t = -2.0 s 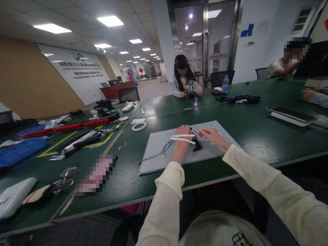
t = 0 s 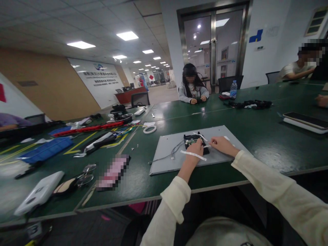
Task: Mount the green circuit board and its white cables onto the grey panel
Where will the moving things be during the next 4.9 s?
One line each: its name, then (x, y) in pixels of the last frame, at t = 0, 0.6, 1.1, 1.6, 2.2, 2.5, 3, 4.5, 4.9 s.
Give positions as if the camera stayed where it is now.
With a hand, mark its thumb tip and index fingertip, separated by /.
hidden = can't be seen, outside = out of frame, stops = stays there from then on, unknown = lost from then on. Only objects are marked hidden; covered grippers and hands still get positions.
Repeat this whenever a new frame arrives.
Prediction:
white tape strip: (194, 154) (192, 152) (189, 152) (188, 152) (201, 145) (215, 140) (179, 128) (181, 142) (182, 143)
left hand: (202, 146)/(201, 144) (201, 149)/(200, 148) (195, 149)/(197, 149) (199, 149)/(198, 148) (197, 148)/(199, 146) (198, 146)/(199, 145) (179, 137)/(179, 137) (179, 142)/(182, 139) (180, 144)/(183, 141)
right hand: (209, 143)/(212, 146) (210, 146)/(214, 146) (213, 144)/(212, 142) (203, 161)/(195, 156) (207, 148)/(202, 146) (211, 140)/(207, 138) (187, 135)/(185, 133) (185, 151)/(185, 150) (184, 153)/(184, 153)

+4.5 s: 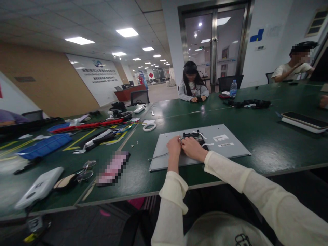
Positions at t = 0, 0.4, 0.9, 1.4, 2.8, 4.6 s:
grey panel: (198, 146) (198, 146) (198, 146) (198, 146) (205, 139) (265, 131)
green circuit board with black frame and cables: (194, 139) (194, 139) (194, 139) (194, 139) (200, 133) hidden
white tape strip: (180, 140) (181, 141) (182, 141) hidden (188, 134) hidden
right hand: (184, 148)/(184, 148) (183, 150)/(183, 150) (182, 163)/(181, 154) (203, 133)/(202, 136) (198, 152)/(197, 143) unknown

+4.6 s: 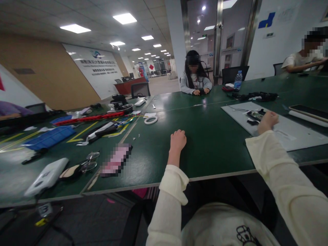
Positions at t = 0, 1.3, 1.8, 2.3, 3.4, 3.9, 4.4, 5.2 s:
green circuit board with black frame and cables: hidden (256, 116) (258, 116) (259, 116) (197, 132) stops
white tape strip: hidden hidden hidden hidden (249, 110) (249, 110) (249, 110) (196, 118)
left hand: (184, 135)/(185, 136) (185, 135)/(186, 135) (186, 135)/(187, 134) (187, 135)/(188, 134) (197, 134)/(196, 128) (198, 136)/(197, 131) stops

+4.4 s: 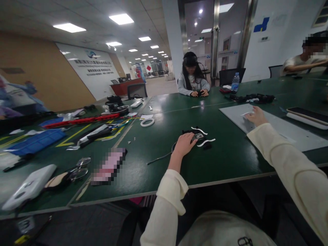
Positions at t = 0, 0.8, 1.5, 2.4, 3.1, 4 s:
grey panel: (269, 126) (269, 126) (269, 126) (256, 125) (211, 132) (203, 134)
green circuit board with black frame and cables: (195, 137) (195, 137) (193, 138) (194, 134) (194, 125) (197, 129)
white tape strip: (206, 141) (206, 141) hidden (205, 136) (204, 130) (206, 135)
white tape strip: (248, 113) (195, 121) (183, 146) (183, 139) (180, 135) (184, 135)
left hand: (197, 140)/(195, 134) (197, 139)/(196, 135) (196, 140)/(196, 135) (199, 137)/(194, 131) (197, 130)/(192, 122) (200, 135)/(195, 126)

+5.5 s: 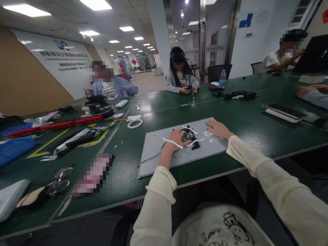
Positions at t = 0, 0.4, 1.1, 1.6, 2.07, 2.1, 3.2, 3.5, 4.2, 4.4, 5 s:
white tape strip: (173, 142) (173, 142) (174, 141) (178, 137) (177, 135) (177, 136) (182, 148) (177, 147) (164, 142) (168, 132) (170, 147)
left hand: (190, 142)/(186, 134) (190, 141)/(186, 134) (185, 132)/(186, 130) (188, 132)/(190, 130) (188, 132)/(188, 129) (188, 132)/(188, 129) (192, 143)/(192, 140) (188, 145)/(188, 144) (168, 134)/(167, 136) (160, 134)/(159, 136) (167, 136)/(167, 139)
right hand: (208, 128)/(207, 123) (207, 127)/(206, 123) (207, 126)/(205, 122) (195, 138)/(190, 131) (198, 142)/(192, 134) (198, 142)/(193, 134) (202, 140)/(200, 138) (208, 135)/(205, 134) (175, 143)/(180, 148) (176, 138)/(177, 143) (173, 150)/(173, 154)

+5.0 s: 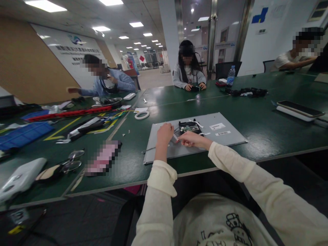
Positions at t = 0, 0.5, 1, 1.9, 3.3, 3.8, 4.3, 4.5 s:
grey panel: (193, 137) (193, 137) (193, 137) (193, 137) (193, 138) (207, 127) (237, 122) (247, 122)
green circuit board with black frame and cables: (189, 128) (189, 128) (189, 128) (189, 128) (189, 131) (200, 121) (230, 115) (239, 115)
white tape strip: (202, 134) (202, 134) (202, 134) (202, 134) (201, 135) (207, 126) (231, 122) (239, 122)
white tape strip: (175, 136) (173, 132) (176, 136) (174, 136) (174, 136) (185, 119) hidden hidden
left hand: (172, 126)/(172, 129) (168, 125)/(169, 125) (173, 131)/(174, 131) (174, 136)/(174, 132) (170, 132)/(172, 132) (168, 128)/(170, 129) (173, 131)/(174, 133) (173, 131)/(174, 133)
right hand: (177, 139)/(177, 143) (177, 138)/(178, 142) (178, 138)/(178, 143) (177, 144)/(175, 142) (180, 159)/(172, 147) (182, 135)/(182, 125) (206, 117)/(210, 111) (214, 115)/(219, 110)

